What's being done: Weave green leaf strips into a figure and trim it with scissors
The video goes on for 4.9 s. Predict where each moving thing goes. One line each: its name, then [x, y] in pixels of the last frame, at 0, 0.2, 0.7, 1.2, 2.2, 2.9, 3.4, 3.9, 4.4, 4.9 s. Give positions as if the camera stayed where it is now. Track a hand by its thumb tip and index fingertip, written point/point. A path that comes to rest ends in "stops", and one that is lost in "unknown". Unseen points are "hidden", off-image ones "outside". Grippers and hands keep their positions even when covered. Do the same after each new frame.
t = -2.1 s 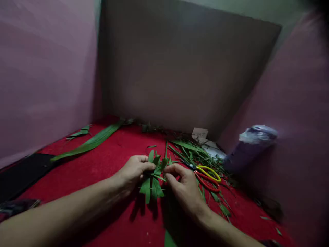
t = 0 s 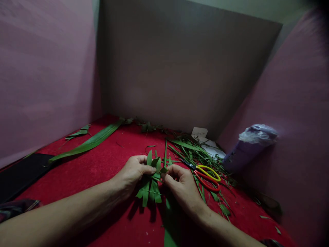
right hand: [166, 175]/[166, 181] [166, 175]/[166, 181] [166, 175]/[165, 180] [166, 174]/[167, 181] [161, 175]/[164, 174] [164, 173]/[167, 180] [164, 172]/[167, 180] [164, 173]/[167, 180] stops

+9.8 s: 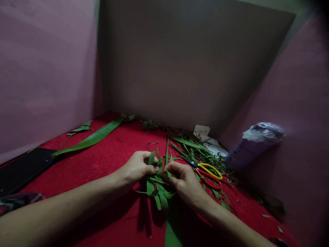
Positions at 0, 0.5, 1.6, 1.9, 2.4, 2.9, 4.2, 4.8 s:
right hand: [165, 175]/[165, 178] [165, 172]/[168, 177] [164, 172]/[168, 178] [164, 173]/[168, 178] [164, 173]/[168, 179] [167, 173]/[168, 180] [162, 173]/[169, 172] [162, 171]/[171, 178]

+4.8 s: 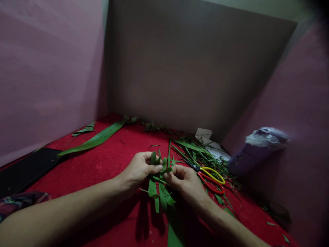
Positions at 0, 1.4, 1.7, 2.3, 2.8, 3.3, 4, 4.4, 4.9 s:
left hand: [166, 168]/[162, 164] [165, 165]/[159, 168] [166, 165]/[159, 168] [166, 165]/[160, 168] [167, 165]/[160, 170] [167, 165]/[161, 169] [168, 166]/[162, 170] stops

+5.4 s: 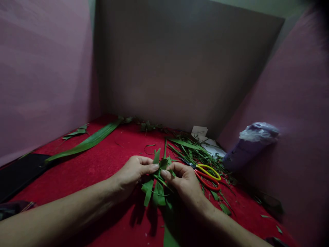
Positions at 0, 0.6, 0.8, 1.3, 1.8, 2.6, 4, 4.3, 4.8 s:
right hand: [162, 171]/[169, 178] [162, 172]/[170, 179] [161, 173]/[170, 180] [162, 172]/[170, 179] [161, 171]/[170, 178] [161, 172]/[169, 170] [162, 170]/[168, 168] [162, 171]/[168, 169] [161, 172]/[166, 172]

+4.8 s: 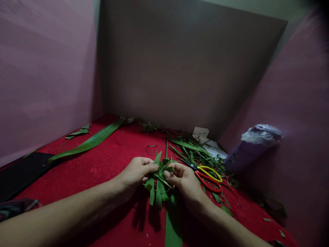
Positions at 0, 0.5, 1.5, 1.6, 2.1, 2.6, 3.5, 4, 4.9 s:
right hand: [163, 173]/[167, 173] [163, 173]/[167, 176] [164, 168]/[168, 173] [164, 168]/[167, 173] [164, 169]/[172, 177] stops

